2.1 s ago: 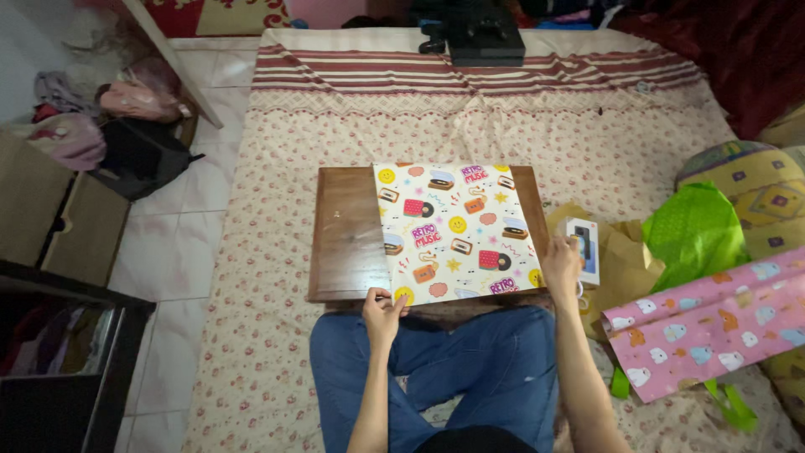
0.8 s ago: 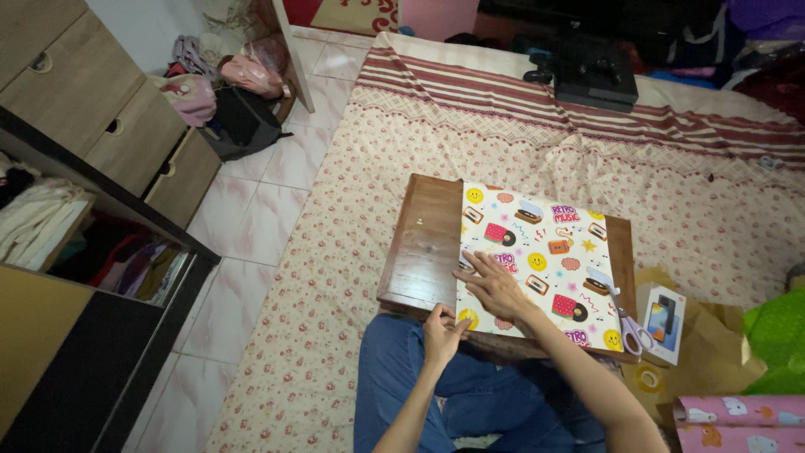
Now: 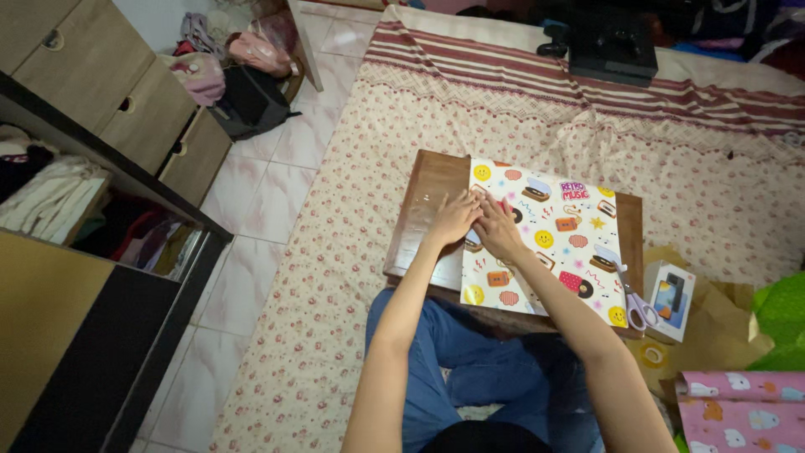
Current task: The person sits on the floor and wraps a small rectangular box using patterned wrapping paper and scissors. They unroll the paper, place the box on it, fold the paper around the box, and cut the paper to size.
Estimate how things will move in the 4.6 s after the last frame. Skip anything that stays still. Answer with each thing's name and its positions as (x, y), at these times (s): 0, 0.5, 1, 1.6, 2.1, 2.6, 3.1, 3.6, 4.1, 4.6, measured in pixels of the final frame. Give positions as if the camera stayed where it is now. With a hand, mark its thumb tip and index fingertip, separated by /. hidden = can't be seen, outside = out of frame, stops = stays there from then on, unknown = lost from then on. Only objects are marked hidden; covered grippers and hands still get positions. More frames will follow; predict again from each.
white retro music wrapping paper: (543, 239) (545, 243) (542, 237) (540, 235) (543, 250) (542, 244) (536, 245) (540, 249) (538, 253) (549, 259)
left hand: (479, 210)/(480, 196) (476, 206)/(482, 178) (480, 195)/(480, 176) (476, 211)/(478, 193) (483, 286)/(479, 263) (476, 311)/(480, 297) (465, 335)/(477, 321) (461, 342)/(472, 325) (461, 334)/(469, 325) (460, 291)/(469, 280)
right hand: (472, 225)/(471, 214) (470, 252)/(464, 232) (472, 280)/(459, 267) (468, 297)/(455, 282) (484, 255)/(482, 232) (459, 258)/(460, 231) (446, 221)/(450, 199) (441, 186)/(448, 164) (441, 165)/(449, 140) (692, 348)/(694, 347)

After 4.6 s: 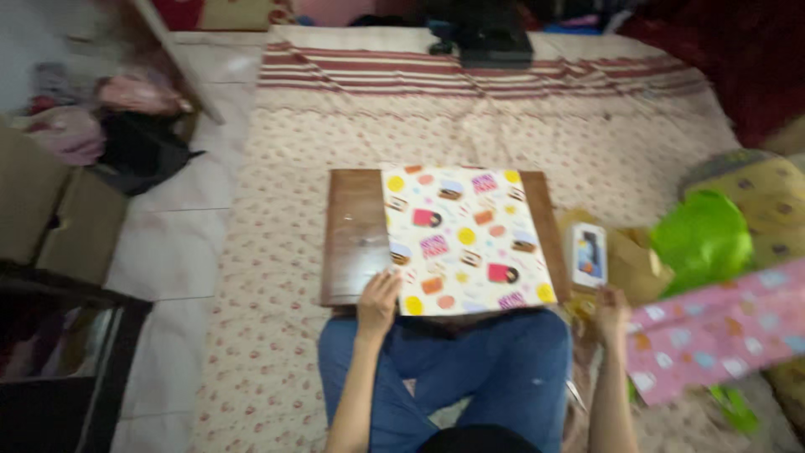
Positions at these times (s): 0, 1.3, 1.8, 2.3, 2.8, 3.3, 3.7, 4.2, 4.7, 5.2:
white retro music wrapping paper: (465, 238) (455, 239) (454, 244) (453, 250) (436, 245) (466, 181) (449, 183) (425, 231) (435, 233) (435, 233)
lilac-handled scissors: (576, 396) (608, 425) (601, 423) (610, 380) (485, 273) (581, 197) (597, 281) (554, 322) (480, 361) (497, 375)
left hand: (392, 291)/(398, 278) (445, 309)/(452, 303) (454, 312)/(443, 310) (442, 317)/(448, 313) (419, 313)/(390, 314) (382, 225)/(386, 197) (399, 253)/(410, 231) (417, 316)/(425, 298) (444, 344)/(441, 339) (466, 334)/(487, 330)
right hand: (599, 281)/(600, 280) (585, 388)/(590, 406) (578, 419)/(596, 432) (570, 362)/(586, 364) (511, 263)/(505, 262) (594, 192)/(596, 193) (633, 273)/(616, 278) (567, 329)/(567, 318) (472, 369)/(470, 377) (509, 390)/(494, 397)

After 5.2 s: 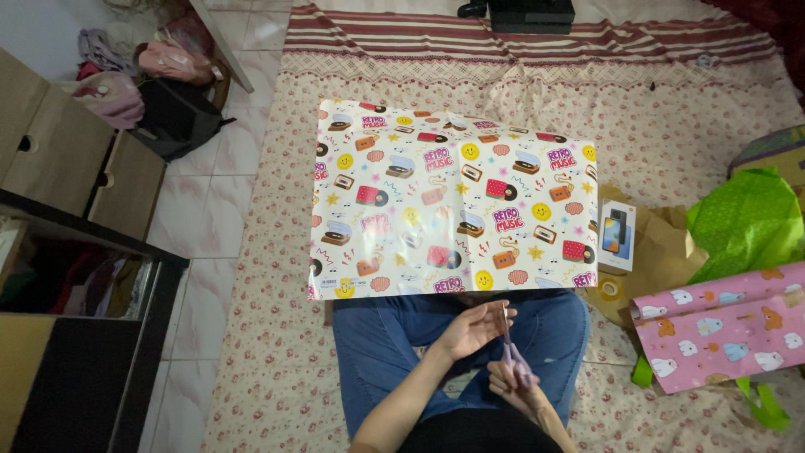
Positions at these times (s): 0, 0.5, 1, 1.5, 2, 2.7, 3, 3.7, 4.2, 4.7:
white retro music wrapping paper: (458, 201) (458, 201) (458, 201) (458, 201) (458, 201) (458, 201) (475, 201) (452, 204) stops
lilac-handled scissors: (511, 349) (530, 346) (547, 354) (644, 362) (663, 397) (552, 349) (494, 338) (478, 324) stops
left hand: (484, 307)/(505, 305) (507, 316)/(519, 307) (533, 320)/(526, 305) (603, 281)/(600, 275) (640, 245)/(641, 243) (489, 316)/(483, 302) (467, 291)/(469, 289) (468, 288)/(463, 281) stops
right hand: (522, 365)/(507, 371) (562, 372)/(538, 385) (567, 373)/(550, 383) (659, 390)/(622, 391) (684, 422)/(649, 421) (571, 369)/(557, 384) (507, 358)/(499, 373) (490, 339)/(482, 353) stops

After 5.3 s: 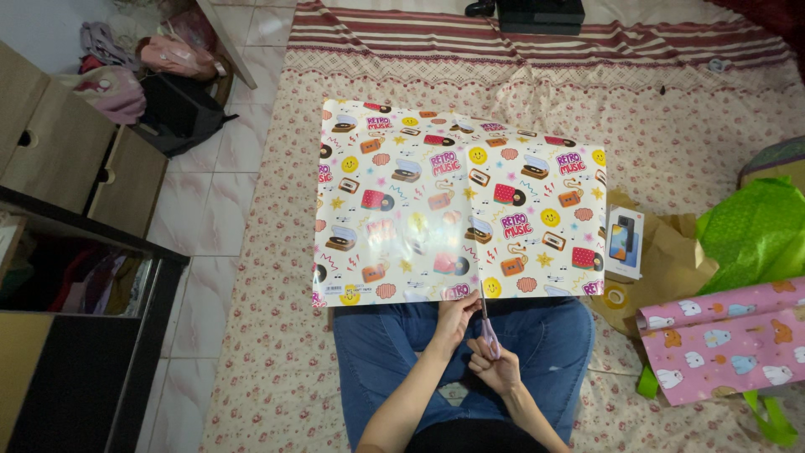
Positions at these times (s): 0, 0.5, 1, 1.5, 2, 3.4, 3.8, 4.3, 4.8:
lilac-handled scissors: (487, 326) (486, 323) (486, 322) (486, 319) (485, 313) (487, 298) (487, 296) (487, 292) (488, 285)
right hand: (496, 341)/(493, 356) (496, 341)/(491, 353) (491, 340)/(490, 351) (492, 332)/(492, 345) (490, 326)/(490, 337) (491, 305)/(489, 316) (490, 302)/(489, 314) (490, 295)/(488, 309) (492, 288)/(490, 298)

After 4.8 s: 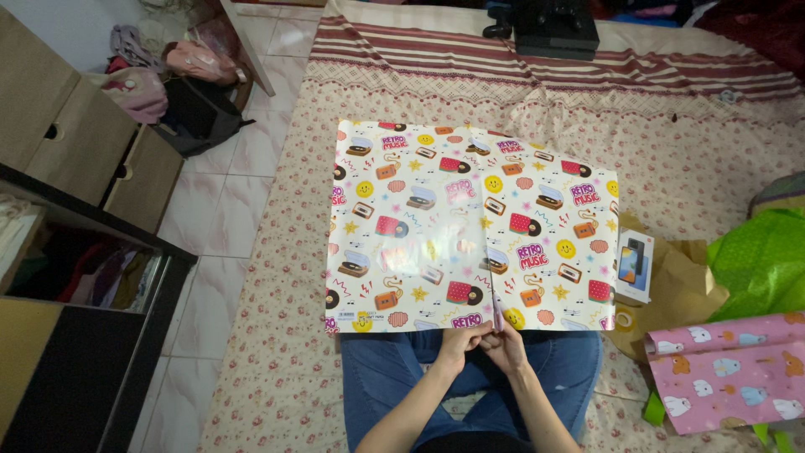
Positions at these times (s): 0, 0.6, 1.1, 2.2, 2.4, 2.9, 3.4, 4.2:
lilac-handled scissors: (496, 311) (498, 304) (498, 297) (497, 282) (497, 279) (498, 272) (499, 268) (499, 258)
right hand: (499, 314)/(496, 324) (499, 305)/(485, 299) (499, 298)/(486, 292) (498, 285)/(487, 284) (498, 282)/(483, 280) (497, 274)/(486, 274) (500, 269)/(489, 268) (501, 257)/(492, 262)

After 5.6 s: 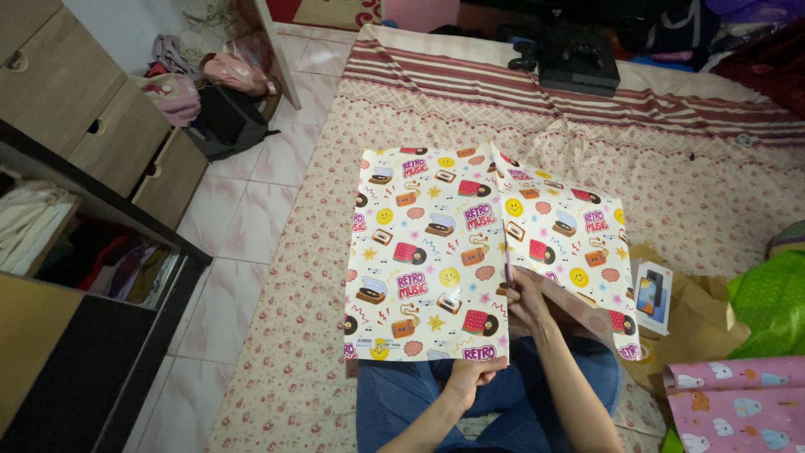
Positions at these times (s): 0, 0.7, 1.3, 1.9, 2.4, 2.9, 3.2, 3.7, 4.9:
white retro music wrapping paper: (497, 253) (498, 254) (497, 254) (483, 254) (487, 259) (477, 255) (497, 256) (510, 279) (475, 279)
lilac-handled scissors: (509, 268) (509, 261) (507, 253) (495, 278) (668, 265) (639, 296) (572, 403) (591, 383) (522, 392)
left hand: (506, 361)/(495, 357) (503, 362)/(495, 359) (501, 367)/(494, 361) (492, 367)/(482, 364) (485, 358)/(483, 357) (439, 330)/(430, 321) (406, 273)/(385, 251) (469, 314)/(469, 280) (429, 244)/(413, 215)
right hand: (512, 267)/(508, 275) (510, 260)/(508, 270) (508, 253)/(507, 261) (502, 289)/(500, 297) (643, 287)/(649, 287) (620, 303)/(623, 312) (557, 394)/(563, 397) (575, 384)/(569, 370) (512, 386)/(508, 382)

